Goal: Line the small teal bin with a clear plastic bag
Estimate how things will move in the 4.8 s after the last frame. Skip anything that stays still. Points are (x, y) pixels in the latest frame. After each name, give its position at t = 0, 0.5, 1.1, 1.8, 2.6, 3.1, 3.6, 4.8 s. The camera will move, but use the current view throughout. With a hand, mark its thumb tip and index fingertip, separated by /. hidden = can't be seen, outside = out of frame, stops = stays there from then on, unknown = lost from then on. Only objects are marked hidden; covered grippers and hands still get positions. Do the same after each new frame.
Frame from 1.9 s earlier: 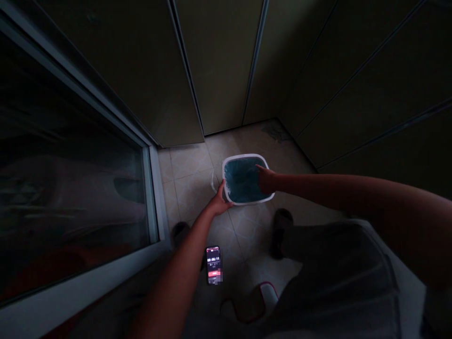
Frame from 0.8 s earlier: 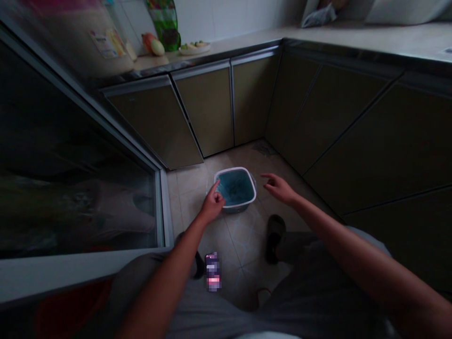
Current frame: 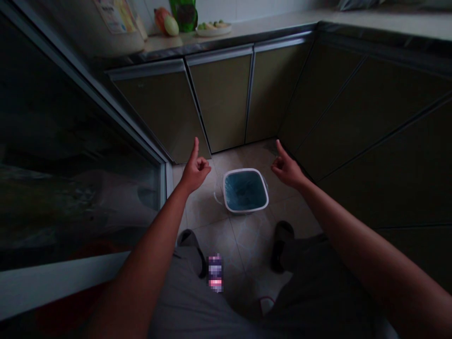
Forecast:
white hinged bin rim: (245, 190) (245, 190) (245, 188) (242, 158) (243, 154) stops
clear plastic bag: (244, 191) (244, 191) (244, 191) (244, 191) (244, 191) (244, 191) (245, 191) (267, 250)
left hand: (212, 166)/(200, 139) (235, 245)/(237, 231) (233, 232)/(237, 217) (235, 222)/(236, 209) (226, 203)/(226, 200) (215, 190)/(211, 188) (219, 186)/(219, 191) (180, 251)/(188, 222)
right hand: (272, 168)/(277, 141) (260, 213)/(254, 207) (255, 201)/(253, 197) (254, 157)/(254, 148) (262, 153)/(261, 147) (268, 179)/(267, 180) (266, 183)/(266, 185) (340, 235)/(328, 226)

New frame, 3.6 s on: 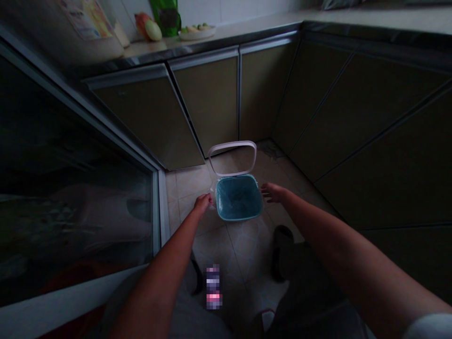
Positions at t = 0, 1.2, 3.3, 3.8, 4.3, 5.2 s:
clear plastic bag: (238, 198) (251, 304) (242, 249) stops
left hand: (211, 194)/(211, 199) (147, 291)/(163, 249) (207, 223)/(209, 222) (213, 219)/(207, 200) (220, 253)/(223, 236) (229, 265)/(227, 252)
right hand: (260, 188)/(260, 190) (337, 256)/(323, 241) (281, 211)/(277, 209) (275, 207)/(276, 201) (262, 169)/(263, 163) (267, 211)/(266, 206)

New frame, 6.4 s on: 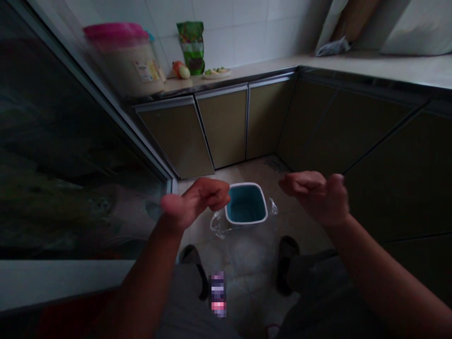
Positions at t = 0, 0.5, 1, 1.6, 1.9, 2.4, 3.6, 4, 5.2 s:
white hinged bin rim: (246, 203) (246, 203) (246, 203) (246, 203) (246, 201) (242, 181) (240, 170) stops
clear plastic bag: (249, 243) (249, 243) (249, 243) (249, 243) (249, 243) (249, 243) (250, 240) (253, 250) (277, 331)
left hand: (171, 187)/(205, 199) (202, 167)/(213, 185) (222, 182)/(216, 183) (216, 233)/(216, 230) (217, 233)/(218, 225) (217, 232)/(219, 223) (222, 223)/(224, 222) (221, 228)/(215, 228) (212, 272)/(218, 268)
right hand: (330, 172)/(307, 193) (281, 162)/(276, 180) (266, 180)/(272, 190) (258, 224)/(258, 224) (256, 220)/(258, 223) (256, 177)/(256, 178) (268, 199)/(274, 201) (290, 229)/(293, 230) outside

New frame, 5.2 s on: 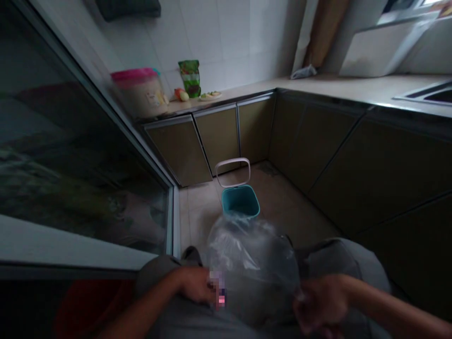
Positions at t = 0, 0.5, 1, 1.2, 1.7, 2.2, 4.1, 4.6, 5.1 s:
clear plastic bag: (251, 259) (243, 246) (238, 184) (235, 181) (237, 192) (236, 190) (238, 196) (240, 195) (241, 199)
left hand: (208, 231)/(213, 233) (204, 211)/(207, 189) (205, 186)/(199, 159) (203, 183)/(201, 166) (206, 185)/(207, 191) (206, 184)/(210, 180) (220, 190)/(219, 188) (221, 194)/(223, 187) (224, 207)/(224, 206)
right hand: (301, 316)/(310, 313) (273, 201)/(265, 187) (269, 166)/(269, 138) (267, 172)/(267, 145) (269, 185)/(268, 173) (272, 177)/(279, 167) unknown

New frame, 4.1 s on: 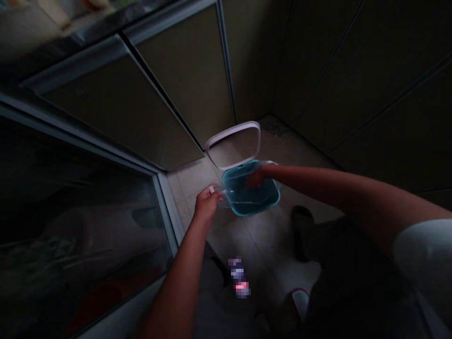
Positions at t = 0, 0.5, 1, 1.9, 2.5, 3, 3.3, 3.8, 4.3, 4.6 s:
clear plastic bag: (246, 189) (253, 198) (252, 196) (251, 198) (251, 196) (250, 196) (250, 194) (248, 190) stops
left hand: (221, 191)/(218, 185) (223, 198)/(224, 186) (230, 209)/(230, 205) (227, 220)/(232, 220) (229, 218)/(231, 218) (225, 198)/(223, 197) (224, 190)/(221, 185) (218, 180)/(218, 181) (219, 174)/(220, 174) (220, 174)/(220, 174)

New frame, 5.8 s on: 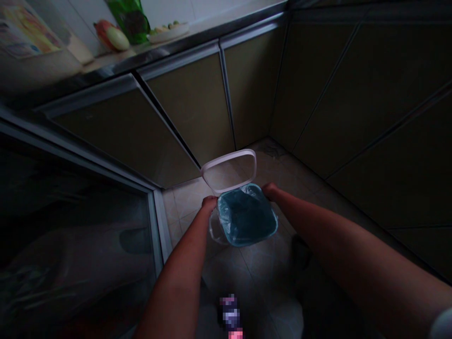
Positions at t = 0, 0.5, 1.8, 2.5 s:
white hinged bin rim: (229, 171) (229, 171) (229, 171) (245, 216)
left hand: (218, 199)/(218, 199) (219, 201)/(213, 201) (205, 184)/(204, 179) (225, 229)/(222, 222)

